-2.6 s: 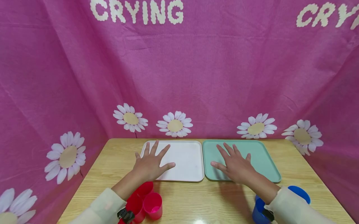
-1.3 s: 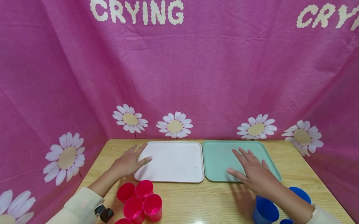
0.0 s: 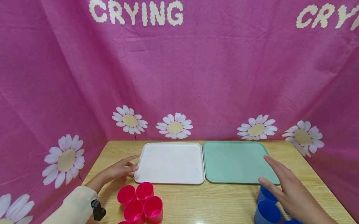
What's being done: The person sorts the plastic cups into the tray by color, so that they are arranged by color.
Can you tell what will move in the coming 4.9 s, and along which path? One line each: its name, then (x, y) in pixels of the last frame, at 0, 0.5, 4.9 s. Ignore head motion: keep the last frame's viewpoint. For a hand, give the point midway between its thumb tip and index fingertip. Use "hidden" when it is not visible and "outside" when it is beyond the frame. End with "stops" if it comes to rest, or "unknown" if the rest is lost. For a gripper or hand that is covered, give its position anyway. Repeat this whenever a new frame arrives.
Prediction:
left hand: (142, 160) (144, 165) (145, 170)
right hand: (260, 164) (274, 169) unknown

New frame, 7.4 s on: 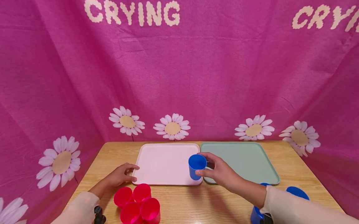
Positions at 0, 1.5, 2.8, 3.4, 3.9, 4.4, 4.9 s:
blue plastic cup: (197, 167) (159, 165) (153, 165) stops
right hand: (198, 160) (161, 158) (162, 156) (171, 155) (181, 158) (192, 159) (207, 165)

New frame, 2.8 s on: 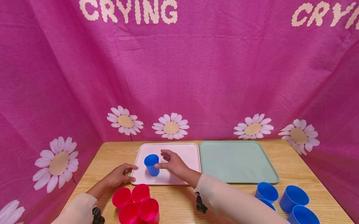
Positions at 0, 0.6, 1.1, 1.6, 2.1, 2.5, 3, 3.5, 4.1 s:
right hand: (161, 156) (169, 155) (180, 158) (191, 159) (206, 165) (222, 172) (244, 183) (260, 193) (267, 199)

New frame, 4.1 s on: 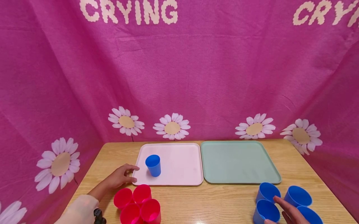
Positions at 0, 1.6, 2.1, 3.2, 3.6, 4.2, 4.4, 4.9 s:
blue plastic cup: (266, 212) (259, 212) (239, 203) (193, 177) (184, 169) (171, 158) (168, 154) (163, 151)
right hand: (269, 199) (260, 202) (238, 192) (195, 168) (186, 162) (174, 150) (171, 148) (167, 143)

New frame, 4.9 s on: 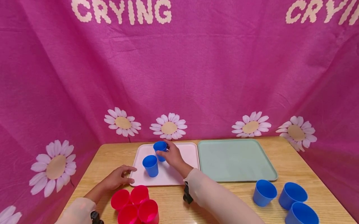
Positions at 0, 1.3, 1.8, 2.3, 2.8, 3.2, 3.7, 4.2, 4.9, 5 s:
right hand: (164, 143) (173, 148) (180, 158) (188, 168) (206, 175) (225, 178) (252, 176) (264, 174) (260, 177) (260, 178)

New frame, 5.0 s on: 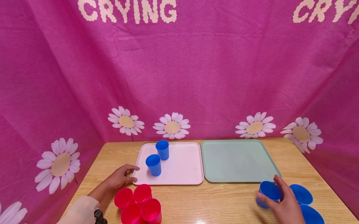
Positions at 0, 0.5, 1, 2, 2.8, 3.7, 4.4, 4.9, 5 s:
blue plastic cup: (269, 194) (269, 194) (267, 193) (237, 177) (205, 163) (186, 151) (185, 148) stops
right hand: (265, 179) (264, 182) (262, 182) (232, 168) (204, 155) (186, 144) (185, 140) stops

